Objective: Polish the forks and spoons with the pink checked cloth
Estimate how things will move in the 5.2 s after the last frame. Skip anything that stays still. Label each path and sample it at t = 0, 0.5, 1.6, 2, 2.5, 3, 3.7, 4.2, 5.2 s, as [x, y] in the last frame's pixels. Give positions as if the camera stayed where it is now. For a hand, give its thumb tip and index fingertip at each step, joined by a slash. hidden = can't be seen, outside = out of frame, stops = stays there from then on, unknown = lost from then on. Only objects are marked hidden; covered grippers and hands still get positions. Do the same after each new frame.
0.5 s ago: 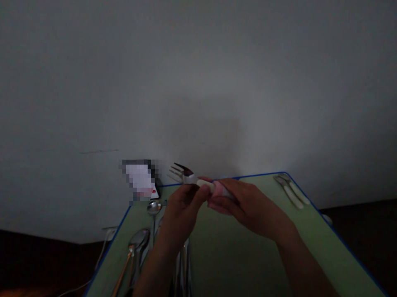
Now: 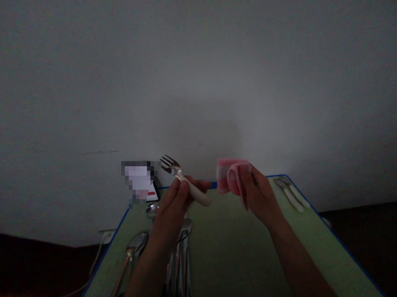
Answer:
white-handled fork: [185, 181] [223, 191] [226, 193] [217, 188] [211, 184] [217, 187] [215, 184] [213, 185] [207, 184]
pink checked cloth: [233, 177] [231, 174] [233, 174] [228, 174] [223, 173] [225, 175] [222, 181] [221, 183] [224, 179]
left hand: [190, 181]/[197, 185] [223, 205]/[226, 218] [223, 209]/[223, 226] [216, 202]/[215, 218] [209, 196]/[208, 213] [216, 199]/[215, 217] [216, 194]/[211, 214] [212, 195]/[205, 217] [207, 196]/[202, 207]
right hand: [242, 168]/[228, 165] [248, 161]/[229, 158] [237, 168]/[229, 172] [259, 156]/[228, 158] [236, 175]/[234, 172] [246, 164]/[237, 164] [231, 179]/[227, 169] [239, 188]/[224, 168] [240, 184]/[228, 166]

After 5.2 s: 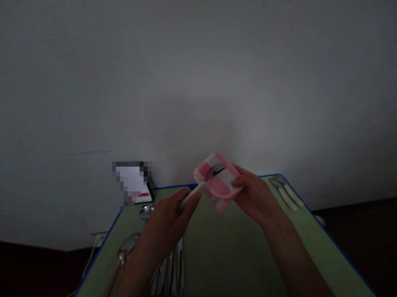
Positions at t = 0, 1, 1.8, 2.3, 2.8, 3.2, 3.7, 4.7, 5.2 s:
white-handled fork: [201, 186] [202, 195] [200, 197] [202, 190] [202, 191] [202, 193] [216, 197] [221, 200] [218, 197]
pink checked cloth: [218, 181] [219, 190] [231, 183] [227, 172] [218, 188] [220, 185] [217, 187] [235, 181] [228, 182]
left hand: [200, 198]/[196, 208] [196, 207]/[199, 200] [192, 212]/[200, 198] [202, 205]/[197, 216] unknown
right hand: [234, 185]/[222, 166] [228, 173]/[220, 176] [242, 166]/[234, 167] [241, 167]/[228, 162] [235, 170]/[225, 174] [236, 172]/[218, 163] [228, 169]/[214, 162] [250, 162]/[235, 158] [243, 166]/[227, 156]

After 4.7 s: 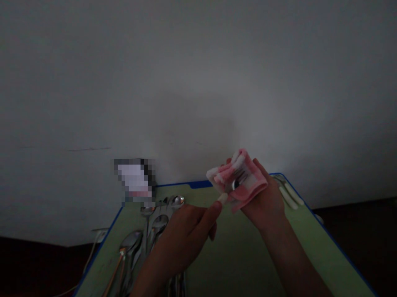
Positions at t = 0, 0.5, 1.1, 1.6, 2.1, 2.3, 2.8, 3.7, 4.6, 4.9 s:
white-handled fork: [223, 198] [220, 195] [219, 193] [218, 193] [217, 191] [217, 191] [213, 198] [213, 212] hidden hidden
pink checked cloth: [238, 179] [230, 180] [229, 180] [225, 183] [218, 187] [217, 189] [209, 208] [219, 227] [216, 207] [216, 211]
left hand: [219, 205]/[213, 243] [217, 202]/[210, 238] [216, 201]/[212, 234] [214, 200]/[211, 233] [212, 202]/[212, 229] [213, 209]/[210, 231] [193, 194]/[196, 188] [200, 202]/[199, 206] [196, 193]/[195, 206] [203, 196]/[200, 214]
right hand: [253, 160]/[239, 156] [246, 164]/[230, 153] [246, 172]/[230, 152] [240, 181]/[224, 163] [229, 179]/[220, 176] [224, 178]/[215, 173] [210, 203]/[208, 212] [217, 223]/[220, 230] [221, 204]/[205, 187] [205, 214]/[206, 213]

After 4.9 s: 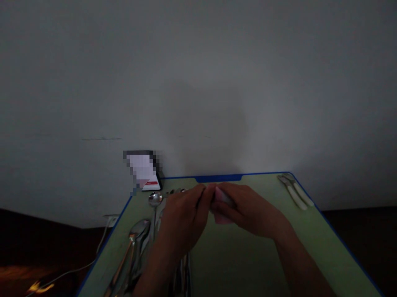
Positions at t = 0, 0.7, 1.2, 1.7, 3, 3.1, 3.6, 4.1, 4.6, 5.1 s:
white-handled fork: hidden [224, 202] [228, 204] [231, 205] [231, 206] [231, 205] [227, 207] [228, 210] [219, 212] [227, 207]
pink checked cloth: [223, 205] [239, 213] [249, 214] [253, 216] [252, 217] [250, 217] [252, 217] [252, 219] [233, 221] [245, 208]
left hand: [211, 189]/[207, 207] [212, 188]/[212, 203] [212, 196]/[214, 189] [221, 214]/[212, 178] [225, 210]/[217, 207] [225, 209]/[218, 205] [224, 207]/[218, 202] [221, 205]/[212, 210] [216, 198]/[207, 211] [213, 215]/[212, 220]
right hand: [213, 207]/[214, 206] [230, 216]/[230, 212] [236, 213]/[237, 214] [240, 213]/[236, 215] [238, 223]/[237, 217] [237, 225]/[236, 217] [243, 199]/[231, 202] [249, 212]/[229, 202] [223, 223]/[217, 215] [234, 210]/[234, 201]

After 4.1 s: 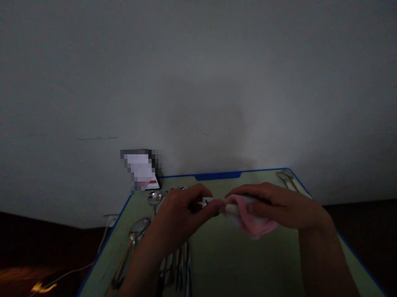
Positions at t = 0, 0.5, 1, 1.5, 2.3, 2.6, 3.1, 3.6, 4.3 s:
white-handled fork: [227, 207] [218, 209] [226, 204] [221, 204] [221, 207] [223, 192] [218, 192] [214, 200] [210, 200]
pink checked cloth: [251, 215] [232, 217] [244, 204] [234, 201] [235, 208] [235, 186] [229, 185] [221, 198] [220, 201]
left hand: [220, 202]/[211, 208] [214, 196]/[206, 208] [212, 212]/[211, 218] [215, 209]/[216, 211] [213, 210]/[210, 217] [209, 203]/[208, 207] [208, 202]/[209, 204] [208, 204]/[204, 211] [206, 204]/[206, 210]
right hand: [248, 208]/[228, 199] [222, 220]/[216, 212] [233, 206]/[232, 198] [229, 199]/[220, 194] [231, 222]/[219, 199] [237, 191]/[230, 176] [228, 193]/[222, 171] [227, 209]/[212, 185] [228, 218]/[213, 185]

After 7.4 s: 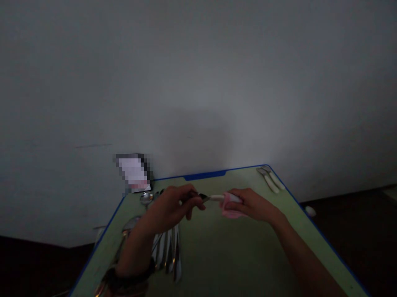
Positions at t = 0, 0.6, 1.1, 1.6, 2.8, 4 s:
white-handled fork: [211, 198] [226, 197] [259, 192] [266, 183] stops
pink checked cloth: [232, 205] [236, 237] [243, 228] [242, 224] [213, 209] [208, 208]
left hand: [200, 199]/[201, 205] [217, 200]/[218, 196] [241, 225]/[244, 215] [239, 222]/[242, 211] [190, 221]/[187, 204] [178, 222]/[180, 212]
right hand: [227, 207]/[227, 204] [240, 202]/[235, 188] [265, 200]/[261, 188] [267, 196]/[260, 186] [210, 218]/[207, 201] [206, 218]/[204, 201]

